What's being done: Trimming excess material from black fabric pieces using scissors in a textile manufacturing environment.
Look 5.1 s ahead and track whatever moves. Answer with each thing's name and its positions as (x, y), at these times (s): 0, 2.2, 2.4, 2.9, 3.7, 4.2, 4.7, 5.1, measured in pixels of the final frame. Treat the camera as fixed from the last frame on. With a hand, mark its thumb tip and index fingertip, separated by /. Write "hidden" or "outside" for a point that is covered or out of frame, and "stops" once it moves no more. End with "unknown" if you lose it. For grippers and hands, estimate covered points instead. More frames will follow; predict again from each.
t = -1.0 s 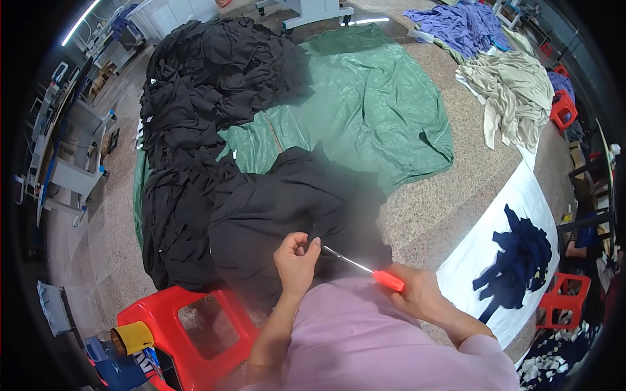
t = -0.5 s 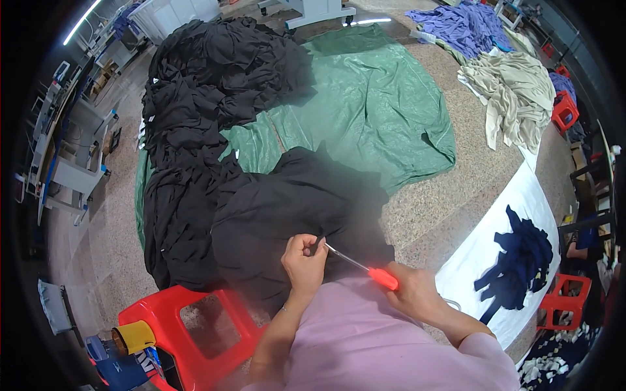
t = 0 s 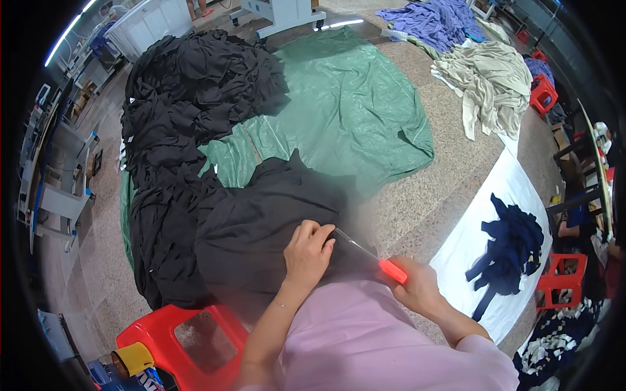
red-handled thread trimmer: (384, 265) (332, 168) (338, 120) (337, 251) (333, 276) (346, 253) (335, 252) (380, 201)
black garment: (272, 230) (282, 236) (261, 229) (249, 238) (250, 239) (256, 233) (255, 231) (266, 229)
left hand: (329, 241)/(330, 228) (265, 236)/(265, 228) (251, 219)/(251, 212) (266, 255)/(264, 248) (260, 245)/(263, 253) (270, 225)/(273, 222) (263, 232)/(268, 229) (300, 187)/(255, 153)
right hand: (381, 275)/(390, 267) (344, 185)/(332, 161) (332, 140)/(341, 119) (347, 267)/(344, 248) (353, 285)/(351, 269) (351, 266)/(354, 250) (341, 266)/(352, 253) (369, 213)/(377, 204)

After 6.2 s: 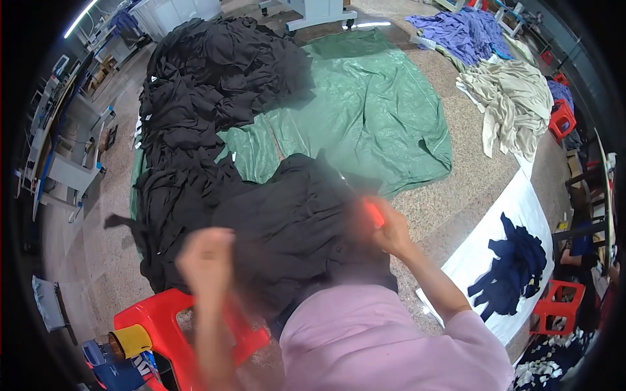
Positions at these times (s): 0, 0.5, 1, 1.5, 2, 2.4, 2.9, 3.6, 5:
red-handled thread trimmer: (369, 207) (332, 133) (382, 265) (385, 258) (382, 261) (374, 254) (379, 244) (351, 234) (351, 249)
black garment: (293, 225) (290, 227) (289, 223) (293, 219) (298, 216) (294, 216) (295, 220) (282, 235) (284, 235)
left hand: (215, 237)/(211, 233) (332, 234)/(332, 220) (326, 232)/(328, 226) (331, 230)/(333, 220) (330, 219)/(325, 212) (329, 218)/(318, 214) (329, 219)/(321, 216) (265, 218)/(268, 208) (284, 205)/(281, 206)
right hand: (366, 224)/(366, 199) (347, 144)/(343, 130) (382, 276)/(395, 268) (382, 271)/(389, 261) (379, 271)/(390, 263) (374, 266)/(390, 262) (377, 254)/(392, 250) (345, 248)/(355, 226) (351, 262)/(359, 251)

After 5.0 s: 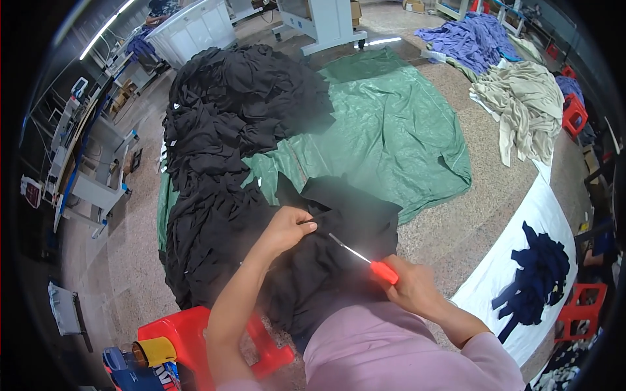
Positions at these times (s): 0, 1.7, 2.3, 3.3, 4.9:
red-handled thread trimmer: (376, 267) (402, 238) (384, 274) (385, 254) (406, 250)
black garment: (313, 254) (158, 209) hidden hidden hidden
left hand: (313, 226)/(310, 227) (68, 231)/(63, 236) (340, 251)/(317, 229) (337, 230)/(336, 215) (358, 220)/(361, 206)
right hand: (376, 279)/(384, 268) (381, 254)/(394, 239) (386, 286)/(404, 278) (384, 264)/(399, 258) (402, 259)/(414, 257)

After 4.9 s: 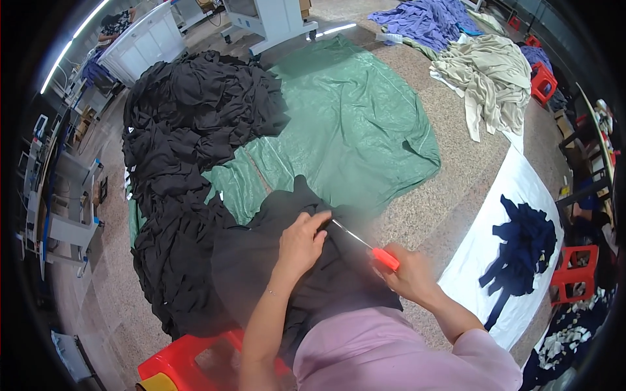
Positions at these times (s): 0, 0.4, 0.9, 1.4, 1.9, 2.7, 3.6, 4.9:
red-handled thread trimmer: (377, 253) (386, 249) (374, 260) (365, 258) (409, 235) (431, 243) (395, 233) (320, 250)
black garment: (289, 264) (290, 262) (292, 259) (290, 259) (295, 259) (288, 264) (139, 290) hidden
left hand: (322, 228)/(323, 213) (327, 229)/(330, 220) (324, 231)/(321, 225) (319, 231)/(317, 224) (333, 208)/(326, 204) (359, 224)/(352, 223) unknown
right hand: (373, 264)/(387, 258) (379, 259)/(391, 255) (373, 271)/(387, 266) (365, 269)/(382, 266) (401, 243)/(409, 240) (418, 253)/(425, 251) (386, 243)/(395, 236) (321, 261)/(342, 252)

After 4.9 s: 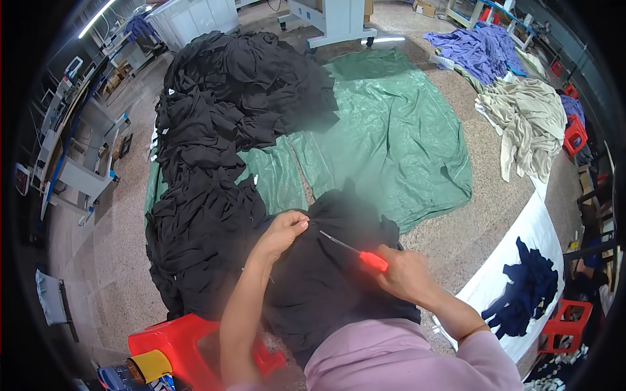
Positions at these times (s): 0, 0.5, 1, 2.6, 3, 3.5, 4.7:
red-handled thread trimmer: (364, 256) (391, 258) (392, 265) (375, 284) (379, 283) (369, 288) (399, 270)
black garment: (328, 269) (339, 271) (345, 272) (330, 266) (330, 266) (328, 264) (327, 271)
left hand: (307, 222)/(310, 223) (331, 222)/(327, 222) (336, 225)/(336, 225) (324, 254)/(320, 242) (318, 250)/(311, 239) (316, 251)/(310, 251) (328, 234)/(324, 231)
right hand: (364, 267)/(384, 262) (386, 267)/(400, 264) (391, 275)/(408, 274) (376, 296)/(393, 290) (377, 293)/(392, 288) (368, 298)/(383, 291) (391, 280)/(405, 279)

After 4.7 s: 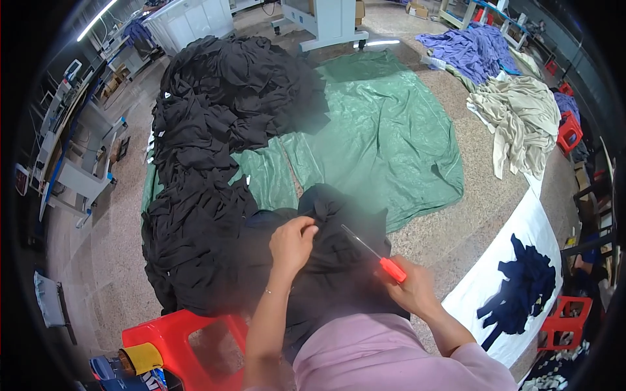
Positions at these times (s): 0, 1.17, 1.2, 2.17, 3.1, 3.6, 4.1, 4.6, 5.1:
red-handled thread trimmer: (384, 263) (376, 258) (376, 258) (417, 245) (402, 239) (386, 285) (370, 288) (370, 286) (397, 270)
black garment: (313, 264) (319, 265) (319, 265) (321, 266) (158, 259) (190, 260) hidden hidden hidden
left hand: (314, 228)/(310, 225) (329, 228)/(326, 224) (329, 228)/(326, 224) (351, 210)/(348, 206) (60, 277)/(59, 279) (329, 259)/(324, 250) (326, 257)/(321, 256) (326, 258)/(324, 255) (351, 240)/(353, 231)
right hand: (377, 273)/(391, 271) (375, 268)/(394, 267) (375, 268)/(394, 267) (404, 252)/(414, 251) (394, 247)/(403, 244) (379, 293)/(390, 287) (368, 299)/(383, 293) (367, 296)/(384, 293) (390, 279)/(403, 280)

